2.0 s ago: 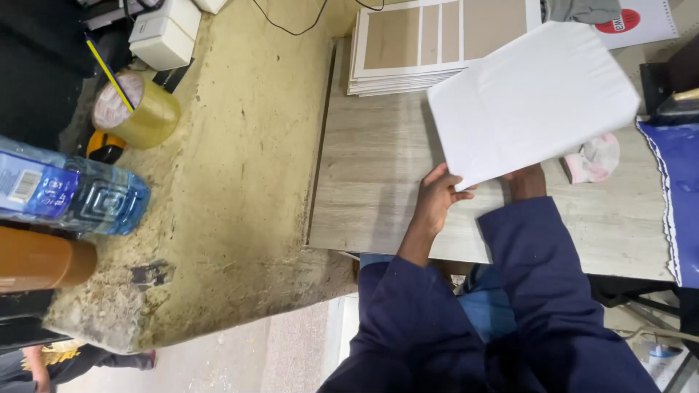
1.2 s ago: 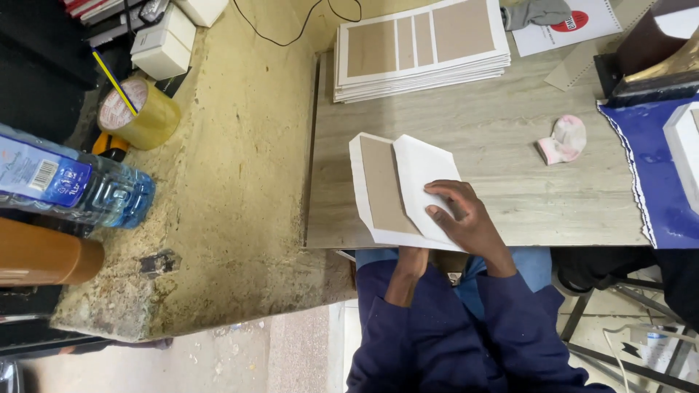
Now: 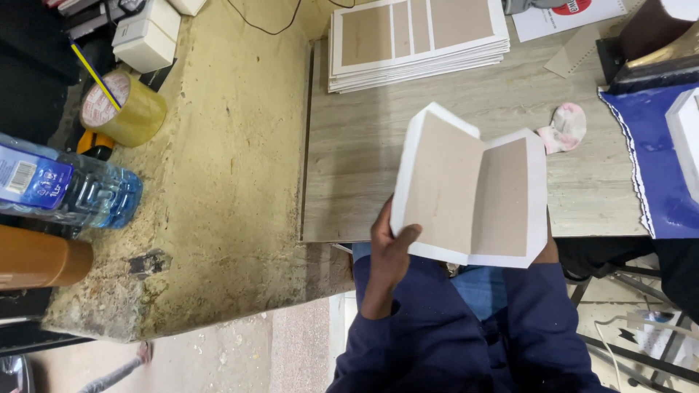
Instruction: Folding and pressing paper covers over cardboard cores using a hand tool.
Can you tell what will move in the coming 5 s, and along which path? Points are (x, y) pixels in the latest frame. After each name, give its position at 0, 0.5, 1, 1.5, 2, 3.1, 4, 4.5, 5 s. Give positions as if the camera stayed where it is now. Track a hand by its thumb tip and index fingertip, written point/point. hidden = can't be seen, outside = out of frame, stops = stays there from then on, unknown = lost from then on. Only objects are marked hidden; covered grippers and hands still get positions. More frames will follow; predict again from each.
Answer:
white paper cover with cardboard panels: (475, 194) (432, 215) (434, 203) (430, 183) stops
left hand: (417, 227)/(406, 188) (333, 233)/(331, 213) (339, 173)/(329, 168) (341, 159)/(338, 151) (373, 148)/(373, 146) (408, 148)/(409, 147) (404, 158)/(401, 148) (387, 159)/(384, 140) (381, 164)/(384, 150)
right hand: (554, 157)/(511, 154) (519, 163)/(509, 162) (505, 145)/(504, 148) (490, 128)/(492, 120) (417, 158)/(424, 131) (415, 154)/(421, 144) (418, 152)/(426, 130) (417, 152)/(428, 143) (418, 151)/(442, 131)

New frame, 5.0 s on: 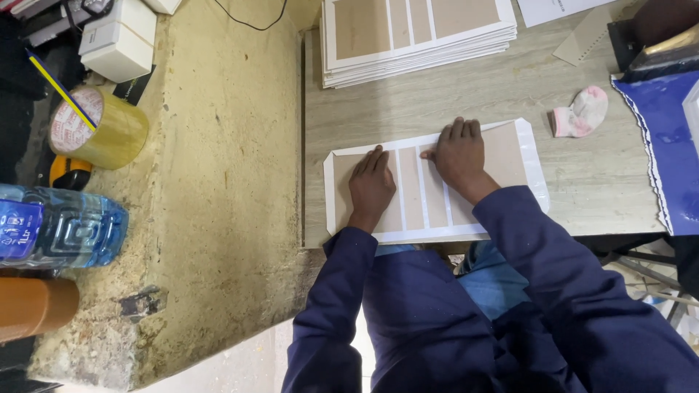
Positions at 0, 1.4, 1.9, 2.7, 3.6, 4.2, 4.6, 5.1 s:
small pink and white sock: (581, 114) (581, 114) (541, 116) (479, 119) (432, 124) (424, 147) (423, 122) (456, 130)
left hand: (384, 167)/(387, 153) (367, 166)/(365, 158) (370, 162)/(370, 142) (373, 162)/(373, 147) (423, 164)/(412, 142) (401, 164)/(408, 151) (378, 168)/(365, 148) (372, 168)/(365, 154)
right hand: (423, 152)/(448, 130) (473, 145)/(478, 137) (531, 91)/(528, 82) (486, 128)/(483, 126) (442, 138)/(442, 136) (433, 157)/(434, 154) (431, 135)/(431, 133) (468, 140)/(467, 138)

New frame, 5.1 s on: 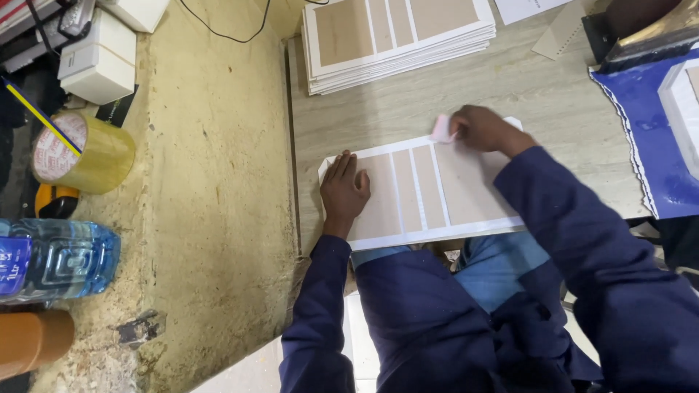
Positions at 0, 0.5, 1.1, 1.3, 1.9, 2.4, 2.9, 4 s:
white paper cover with cardboard panels: (425, 188) (429, 192) (415, 237) (435, 237) (466, 209) (426, 194) (424, 185) (421, 187)
small pink and white sock: (443, 129) (439, 48) (452, 89) stops
left hand: (363, 171)/(355, 158) (386, 222)/(387, 248) (359, 240)/(349, 234) (390, 229)/(378, 222) (414, 276)/(408, 264) (341, 192)/(333, 184) (345, 171)/(339, 164) (397, 155)/(394, 153)
right hand: (455, 138)/(454, 136) (475, 88)/(474, 71) (408, 195)/(391, 151) (397, 222)/(348, 164) (478, 136)/(470, 131) (493, 124)/(491, 121) (459, 136)/(457, 123) (419, 160)/(430, 134)

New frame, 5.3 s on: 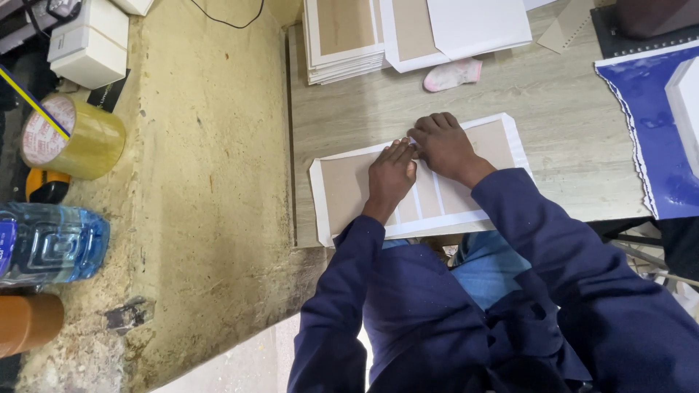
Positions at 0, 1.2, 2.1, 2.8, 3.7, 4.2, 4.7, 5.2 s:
small pink and white sock: (453, 75) (453, 75) (453, 75) (401, 122) (436, 116) (498, 116) (373, 161) (336, 154)
left hand: (411, 161)/(415, 148) (387, 160)/(378, 139) (373, 163)/(367, 157) (383, 163)/(379, 149) (377, 164)/(379, 152) (366, 175)/(376, 154) (365, 171)/(363, 151) (369, 174)/(368, 170)
right hand: (415, 154)/(412, 138) (415, 150)/(434, 137) (433, 144)/(458, 131) (406, 128)/(406, 124) (428, 129)/(432, 122) (500, 126)/(501, 124) (380, 158)/(381, 153) (339, 150)/(345, 147)

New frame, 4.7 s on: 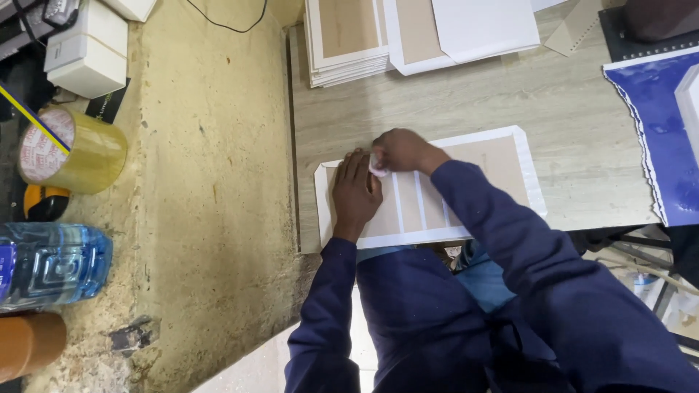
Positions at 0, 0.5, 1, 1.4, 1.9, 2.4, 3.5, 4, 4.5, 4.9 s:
white paper cover with cardboard panels: (426, 191) (425, 190) (421, 189) (424, 186) (426, 185) (427, 188) (414, 233) (418, 221) (420, 226) (422, 225)
small pink and white sock: (377, 164) (339, 156) (434, 140) (528, 69) stops
left hand: (369, 175)/(367, 154) (373, 177)/(372, 173) (366, 177)/(367, 184) (367, 176)/(368, 183) (369, 175)/(369, 180) (371, 178)/(370, 185) (332, 179)/(343, 173) (333, 156)/(343, 162) (334, 161)/(339, 157) (340, 162)/(345, 161)
right hand: (383, 160)/(384, 155) (341, 152)/(347, 150) (436, 140)/(438, 136) (497, 128)/(499, 105) (487, 140)/(496, 123) (484, 143)/(489, 130) (447, 164)/(446, 139) (440, 116)/(436, 112) (446, 126)/(439, 123) (449, 124)/(444, 130)

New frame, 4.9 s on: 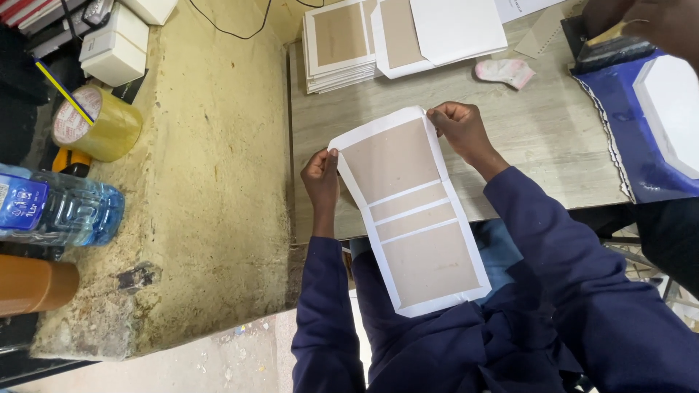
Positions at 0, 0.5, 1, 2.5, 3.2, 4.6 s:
left hand: (333, 150)/(338, 149) (335, 153)/(339, 149) (332, 163)/(337, 157) (351, 145)/(351, 142) (366, 164)/(361, 160) (379, 153)/(381, 143)
right hand: (431, 114)/(427, 120) (428, 113)/(428, 117) (430, 113)/(431, 120) (423, 122)/(422, 116) (362, 154)/(368, 151) (395, 148)/(410, 122)

